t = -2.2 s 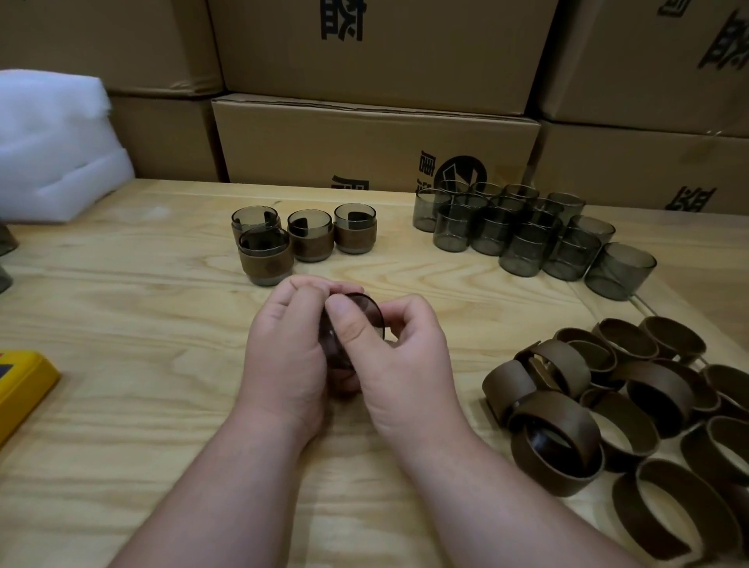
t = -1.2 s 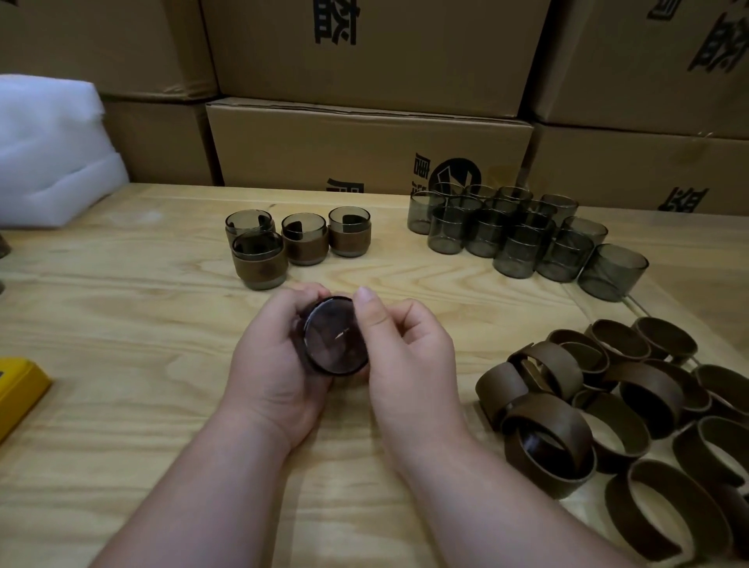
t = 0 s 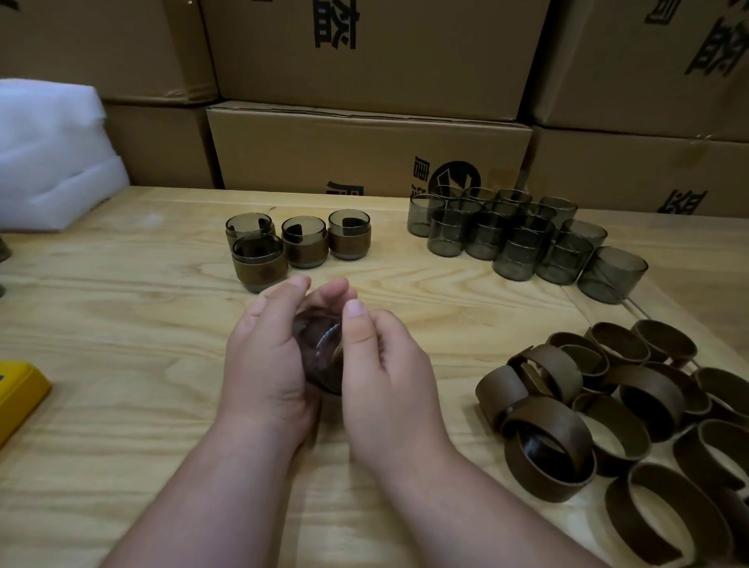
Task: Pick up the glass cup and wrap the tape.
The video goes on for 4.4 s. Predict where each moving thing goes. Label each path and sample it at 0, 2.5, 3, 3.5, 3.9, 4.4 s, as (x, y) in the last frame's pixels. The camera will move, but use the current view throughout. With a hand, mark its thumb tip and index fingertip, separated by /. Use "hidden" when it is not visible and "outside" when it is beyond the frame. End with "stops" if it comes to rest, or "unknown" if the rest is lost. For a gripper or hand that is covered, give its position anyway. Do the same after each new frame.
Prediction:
smoky glass cup: (324, 349) (362, 344) (354, 319) (376, 299) (362, 318) (391, 340)
right hand: (357, 306)/(330, 328) (379, 302)/(394, 257) (331, 328)/(360, 265) (412, 286)/(364, 287) (426, 203)/(415, 207) (460, 399)/(444, 343)

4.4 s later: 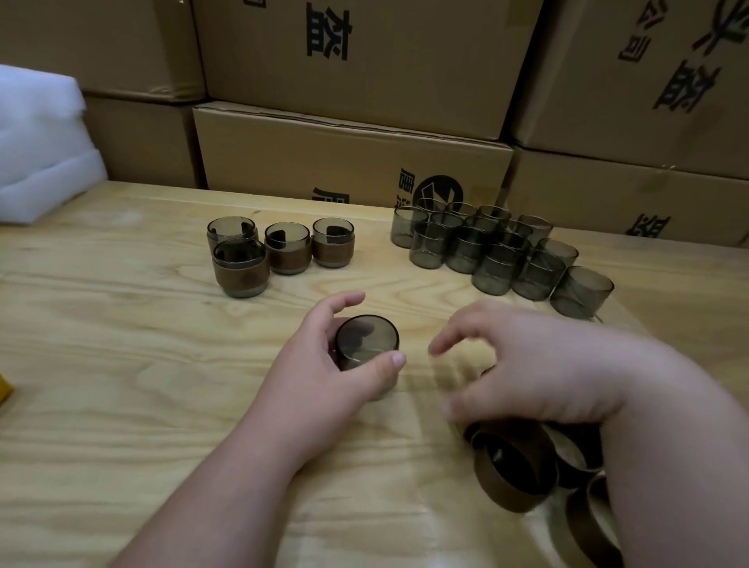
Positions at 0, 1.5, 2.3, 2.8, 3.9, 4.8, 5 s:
smoky glass cup: (367, 354) (367, 338) (350, 367) stops
brown tape band: (477, 429) (372, 296) (368, 302) (351, 308) (335, 311) (335, 320) (341, 317)
left hand: (402, 363)/(370, 296) (387, 347)/(379, 315) (364, 323)/(354, 289) (353, 313)/(338, 283) (324, 328)/(318, 290) (329, 337)/(319, 291) (327, 336)/(324, 289)
right hand: (433, 412)/(420, 355) (323, 295)/(366, 274) (383, 302)/(401, 265) (370, 307)/(375, 268) (348, 331)/(373, 271) (341, 349)/(365, 311) (345, 346)/(366, 305)

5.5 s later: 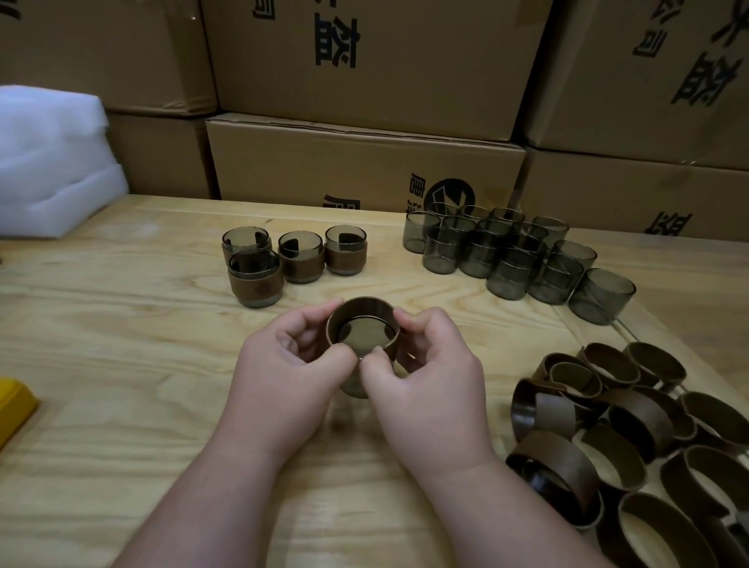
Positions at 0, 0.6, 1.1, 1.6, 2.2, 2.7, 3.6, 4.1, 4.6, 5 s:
smoky glass cup: (365, 354) (343, 346) (355, 315) (389, 326) (368, 326) (363, 326) (306, 346) (308, 348) (309, 348) (337, 336)
brown tape band: (363, 331) (345, 334) (356, 324) (388, 336) (367, 342) (363, 319) (308, 329) (309, 336) (312, 339) (340, 346)
left hand: (346, 357)/(346, 306) (311, 312)/(336, 294) (323, 311)/(330, 290) (357, 334)/(354, 302) (340, 329)/(323, 312) (327, 303)/(352, 297) (264, 306)/(284, 309) (271, 303)/(286, 311) (284, 303)/(293, 316) (314, 314)/(317, 288)
right hand: (372, 355)/(385, 321) (341, 360)/(354, 328) (382, 306)/(372, 298) (428, 295)/(387, 313) (402, 302)/(390, 306) (364, 319)/(379, 296) (305, 387)/(324, 323) (291, 402)/(326, 335) (292, 401)/(325, 337) (345, 378)/(334, 314)

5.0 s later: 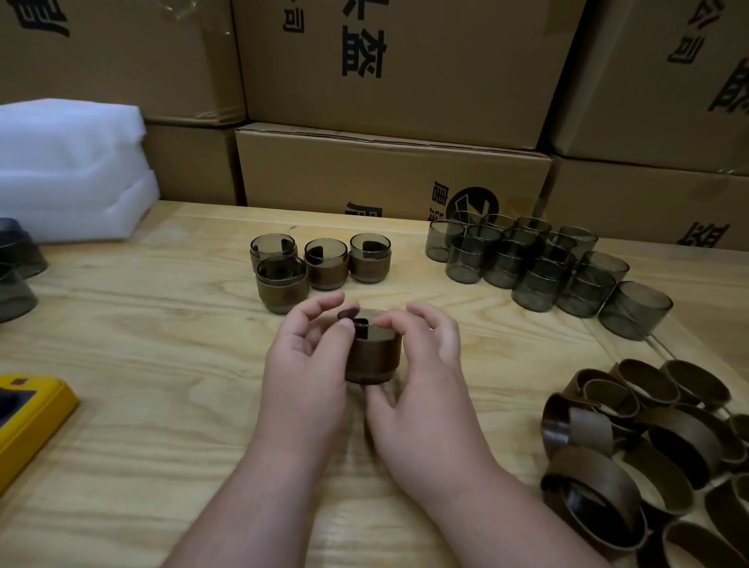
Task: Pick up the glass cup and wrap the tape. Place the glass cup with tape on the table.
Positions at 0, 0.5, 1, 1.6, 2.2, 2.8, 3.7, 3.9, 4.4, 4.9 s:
smoky glass cup: (370, 347) (367, 346) (330, 290) stops
brown tape band: (371, 356) (369, 357) (322, 296) stops
smoky glass cup: (635, 310) (635, 310) (635, 310) (635, 310) (635, 310) (635, 310) (499, 284) (357, 336) (379, 368) (371, 363)
left hand: (343, 322)/(346, 297) (339, 339)/(338, 304) (305, 334)/(308, 306) (317, 336)/(325, 311) (301, 334)/(304, 308) (307, 331)/(310, 308) (317, 326)/(327, 304) (329, 299)/(356, 289) (373, 311)/(385, 316) (352, 304)/(368, 310)
right hand: (372, 387)/(365, 324) (362, 370)/(380, 328) (351, 383)/(347, 340) (363, 369)/(373, 334) (337, 336)/(347, 318) (576, 227)/(568, 232) (506, 284)/(502, 287) (369, 354)/(363, 354) (408, 327)/(375, 337) (360, 352)/(368, 327)

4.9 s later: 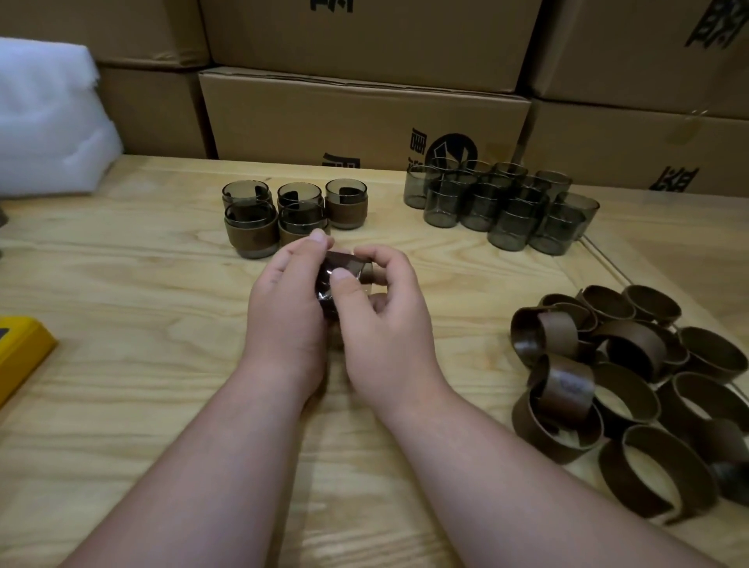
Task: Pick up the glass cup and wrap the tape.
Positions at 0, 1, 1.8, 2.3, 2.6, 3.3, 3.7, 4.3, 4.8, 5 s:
smoky glass cup: (343, 285) (341, 281) (341, 281) (338, 279) (337, 275) (336, 304) (329, 274) (337, 303) (364, 272) (334, 268)
left hand: (324, 234)/(340, 239) (318, 233)/(333, 241) (318, 235)/(333, 237) (308, 230)/(339, 237) (303, 234)/(349, 255) (256, 229)/(330, 220) (263, 229)/(341, 221) (258, 228)/(333, 224) (345, 242)/(362, 231) (309, 233)/(338, 235)
right hand: (332, 275)/(340, 253) (330, 288)/(338, 249) (328, 282)/(342, 250) (327, 303)/(329, 245) (327, 296)/(332, 233) (333, 276)/(329, 263) (316, 276)/(338, 225) (339, 282)/(344, 267) (353, 261)/(384, 212) (322, 283)/(332, 225)

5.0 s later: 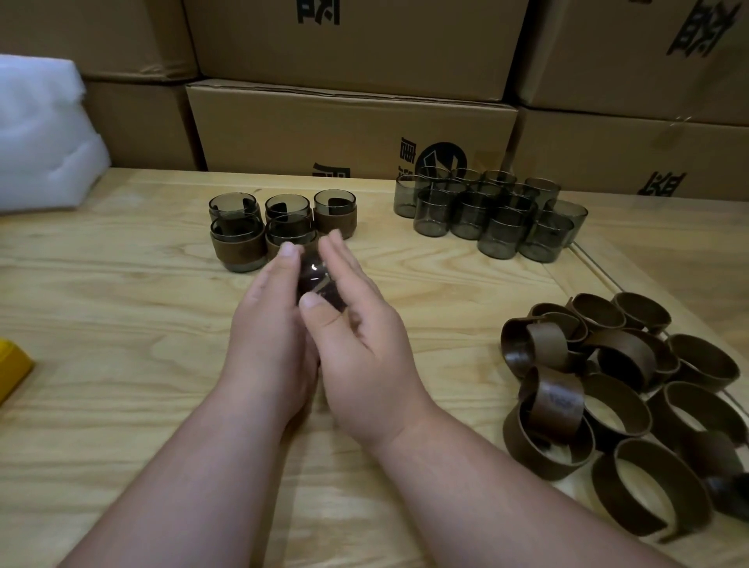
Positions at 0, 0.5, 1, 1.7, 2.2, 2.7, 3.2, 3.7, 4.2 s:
smoky glass cup: (318, 285) (323, 292) (323, 279) (293, 273) (299, 263) (318, 264) (336, 268) (360, 282) (341, 273)
left hand: (294, 248)/(324, 249) (314, 239)/(291, 238) (359, 268)/(317, 231) (319, 240)/(330, 249) (344, 255)/(318, 238) (367, 294)/(323, 236) (379, 302)/(338, 241) (382, 307)/(365, 245) (387, 303)/(351, 242)
right hand: (307, 301)/(318, 240) (319, 290)/(303, 296) (361, 262)/(324, 264) (330, 266)/(318, 264) (332, 274)/(336, 255) (305, 291)/(337, 253) (302, 291)/(347, 258) (320, 274)/(362, 261) (380, 268)/(353, 273)

